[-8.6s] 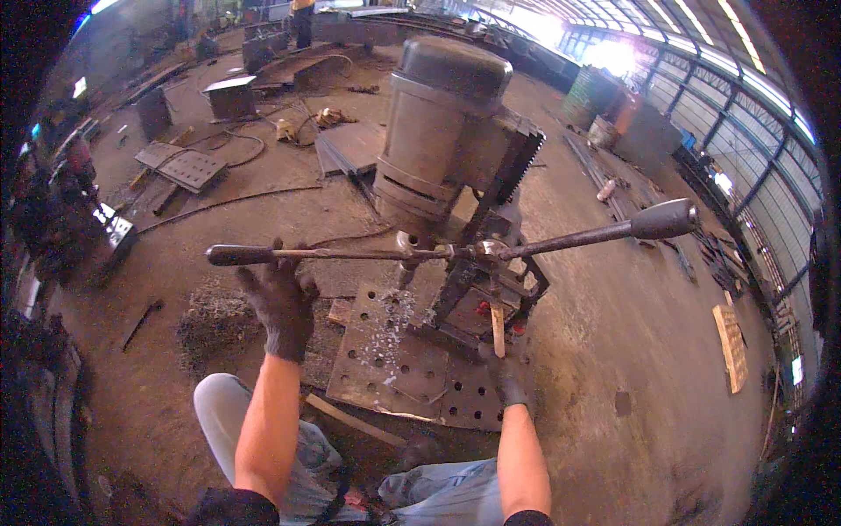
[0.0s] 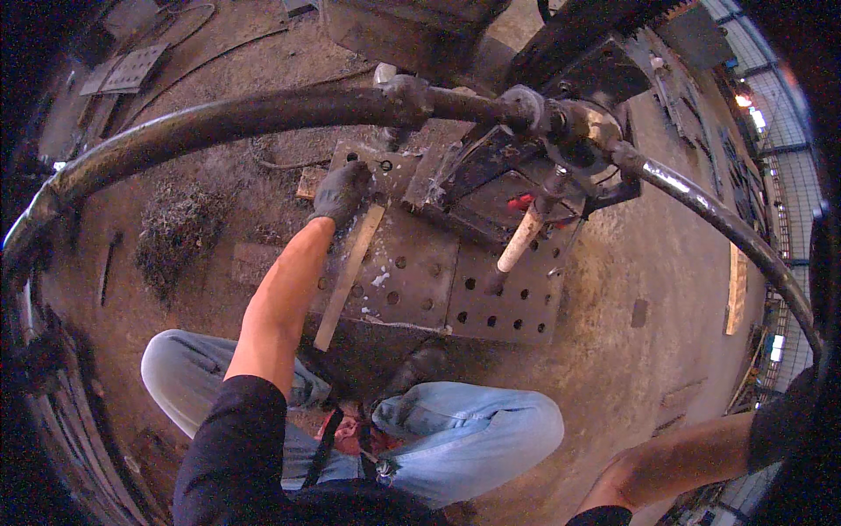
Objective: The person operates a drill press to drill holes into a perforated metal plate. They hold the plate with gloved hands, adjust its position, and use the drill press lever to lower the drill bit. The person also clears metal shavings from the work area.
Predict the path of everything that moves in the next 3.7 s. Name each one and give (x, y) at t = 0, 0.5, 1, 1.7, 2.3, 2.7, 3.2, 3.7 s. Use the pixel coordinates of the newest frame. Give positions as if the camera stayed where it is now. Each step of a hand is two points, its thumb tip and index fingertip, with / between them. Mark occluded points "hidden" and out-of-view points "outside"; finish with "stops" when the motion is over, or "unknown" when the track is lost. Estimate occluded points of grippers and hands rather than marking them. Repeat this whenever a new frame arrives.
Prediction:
three-spoke drill feed handle: hidden hidden (579, 122) (591, 145) (556, 121) (570, 117) (677, 358) hidden
left hand: (366, 178)/(362, 171) (304, 185)/(297, 181) (357, 257)/(351, 239) (179, 3)/outside (365, 174)/(376, 183) (187, 128)/(234, 115) unknown

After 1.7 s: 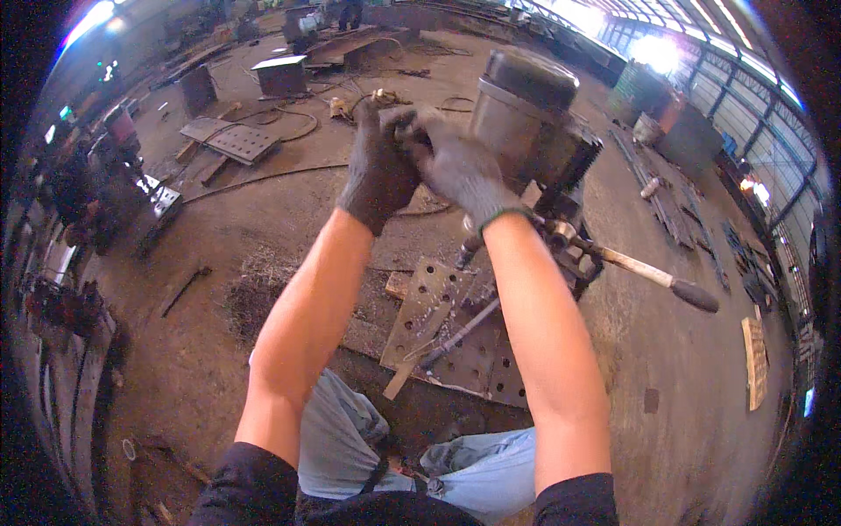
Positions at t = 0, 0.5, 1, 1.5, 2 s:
three-spoke drill feed handle: (561, 234) (564, 244) (562, 232) (569, 250) (553, 249)
left hand: (387, 137)/(415, 123) (443, 280)/(450, 286) (353, 210)/(384, 215) (395, 154)/(407, 147) (462, 86)/(465, 72)
right hand: (418, 142)/(425, 125) (580, 360)/(609, 336) (629, 351)/(645, 344) (636, 261)/(656, 252) (499, 285)/(506, 256)

